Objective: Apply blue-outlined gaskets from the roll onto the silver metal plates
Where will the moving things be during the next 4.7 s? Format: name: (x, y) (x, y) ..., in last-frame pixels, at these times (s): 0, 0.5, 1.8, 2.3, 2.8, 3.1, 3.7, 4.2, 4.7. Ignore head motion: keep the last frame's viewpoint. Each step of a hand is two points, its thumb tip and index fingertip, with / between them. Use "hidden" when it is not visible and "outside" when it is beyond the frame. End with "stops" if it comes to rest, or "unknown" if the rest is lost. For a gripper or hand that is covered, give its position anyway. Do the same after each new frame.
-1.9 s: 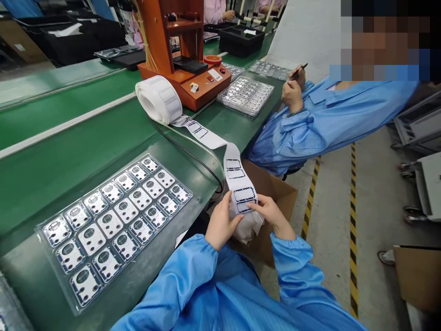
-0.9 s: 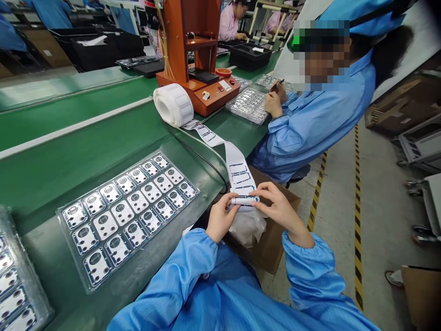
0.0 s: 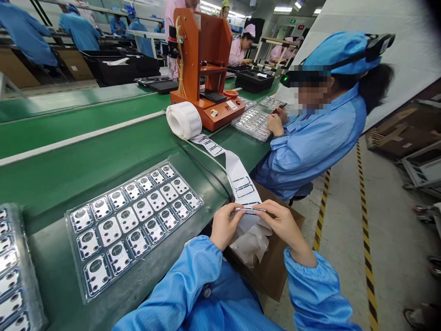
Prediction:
white gasket backing strip: (241, 184) (241, 185) (227, 170) stops
blue-outlined gasket: (247, 210) (251, 210) hidden (197, 227) (187, 230) (183, 228) (197, 216) (179, 240) (178, 240)
silver metal plate: (109, 231) (109, 231) (109, 231) (109, 231) (109, 231) (109, 231) (164, 250) (173, 243) (174, 242)
left hand: (242, 211)/(244, 209) (244, 210)/(244, 208) (171, 276)/(168, 261) (121, 243)/(109, 226) (123, 241)/(108, 225) (117, 239)/(104, 225) (159, 246)/(164, 240) (168, 244)/(174, 236) (168, 245)/(174, 236)

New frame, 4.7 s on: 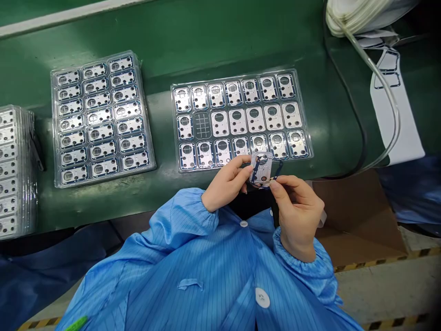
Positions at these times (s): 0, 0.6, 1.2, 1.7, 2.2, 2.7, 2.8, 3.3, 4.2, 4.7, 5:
blue-outlined gasket: (266, 170) (264, 172) (267, 171) (275, 174) (265, 170) (264, 169) (264, 169) (264, 169) stops
left hand: (253, 167)/(259, 163) (259, 169)/(261, 162) (261, 170)/(260, 162) (260, 170)/(259, 162) (259, 171)/(260, 162) (259, 171)/(260, 161) (260, 171)/(261, 161) (258, 171)/(260, 161) (259, 168)/(261, 162) (256, 164)/(261, 162) (261, 173)/(259, 162)

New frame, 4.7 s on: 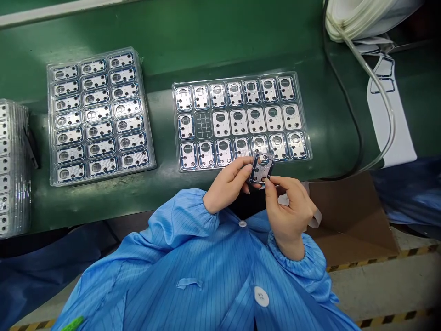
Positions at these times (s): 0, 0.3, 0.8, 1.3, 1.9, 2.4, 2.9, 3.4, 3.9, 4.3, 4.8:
left hand: (256, 165)/(262, 163) (262, 174)/(259, 163) (260, 171)/(255, 162) (258, 172)/(257, 162) (260, 172)/(257, 162) (259, 174)/(258, 163) (264, 176)/(260, 163) (263, 176)/(260, 163) (260, 178)/(261, 163) (259, 180)/(261, 164) (261, 182)/(262, 167)
right hand: (268, 182)/(266, 181) (270, 184)/(266, 179) (266, 190)/(262, 177) (272, 186)/(267, 174) (273, 184)/(267, 172) (275, 183)/(272, 170) (276, 170)/(268, 168) (271, 170)/(273, 156) (276, 175)/(276, 174) (281, 170)/(280, 165) (281, 171)/(280, 161)

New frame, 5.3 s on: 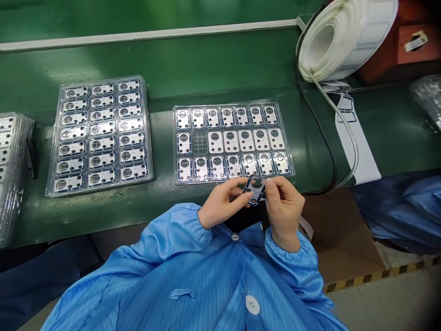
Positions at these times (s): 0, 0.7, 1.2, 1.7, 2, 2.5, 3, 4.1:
white gasket backing strip: (358, 147) (358, 147) (358, 147) (358, 147) (358, 147) (358, 147) (358, 147) (371, 175)
blue-outlined gasket: (256, 190) (249, 199) (243, 213) (247, 217) (208, 151) (203, 143) (198, 137) (198, 137)
silver metal plate: (256, 190) (249, 199) (243, 213) (247, 217) (208, 151) (203, 143) (198, 137) (198, 137)
left hand: (255, 196)/(253, 183) (254, 189)/(254, 192) (255, 190)/(244, 199) (263, 203)/(252, 204) (209, 142)/(211, 142) (200, 138)/(200, 132) (276, 218)/(274, 218) (334, 204)/(345, 197)
right hand: (267, 182)/(262, 190) (261, 188)/(260, 199) (252, 194)/(254, 206) (254, 195)/(253, 205) (261, 197)/(248, 188) (295, 198)/(278, 193) (355, 172)/(352, 170) (374, 217)/(374, 206)

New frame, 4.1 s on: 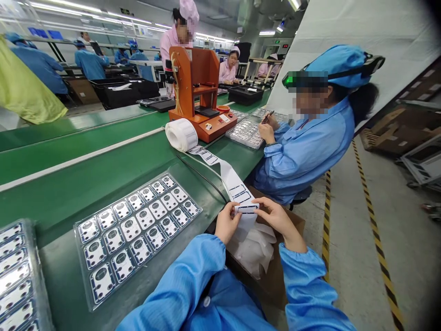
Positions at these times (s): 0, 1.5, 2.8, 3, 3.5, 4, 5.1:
white gasket backing strip: (236, 188) (237, 190) (226, 177) stops
blue-outlined gasket: (246, 208) (245, 211) (186, 240) (183, 238) (188, 243) (189, 235) (176, 251)
silver metal plate: (130, 228) (130, 228) (130, 228) (130, 228) (127, 238) (161, 263) (168, 253)
left hand: (239, 215)/(240, 206) (243, 216)/(241, 209) (140, 241)/(133, 223) (140, 240)/(131, 224) (137, 238)/(136, 224) (163, 255)/(168, 248) (169, 253)/(173, 243)
right hand: (253, 209)/(252, 202) (257, 211)/(257, 214) (191, 244)/(193, 241) (187, 244)/(189, 240) (191, 250)/(194, 243) (185, 245)/(192, 245) (181, 257)/(184, 255)

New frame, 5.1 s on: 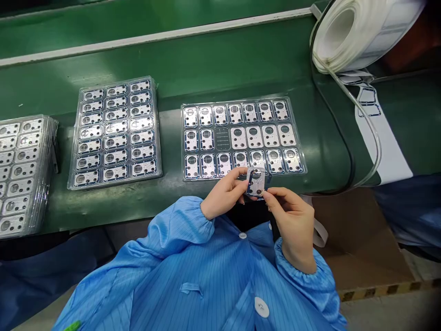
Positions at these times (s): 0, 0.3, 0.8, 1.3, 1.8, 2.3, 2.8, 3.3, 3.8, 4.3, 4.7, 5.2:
right hand: (263, 194)/(263, 193) (263, 194)/(262, 193) (264, 194)/(261, 194) (264, 194)/(262, 194) (264, 194)/(262, 194) (264, 194)/(262, 194) (264, 197)/(260, 194) (264, 197)/(260, 193) (264, 198)/(257, 191) (268, 198)/(262, 189) (269, 198)/(259, 187) (273, 192)/(270, 181)

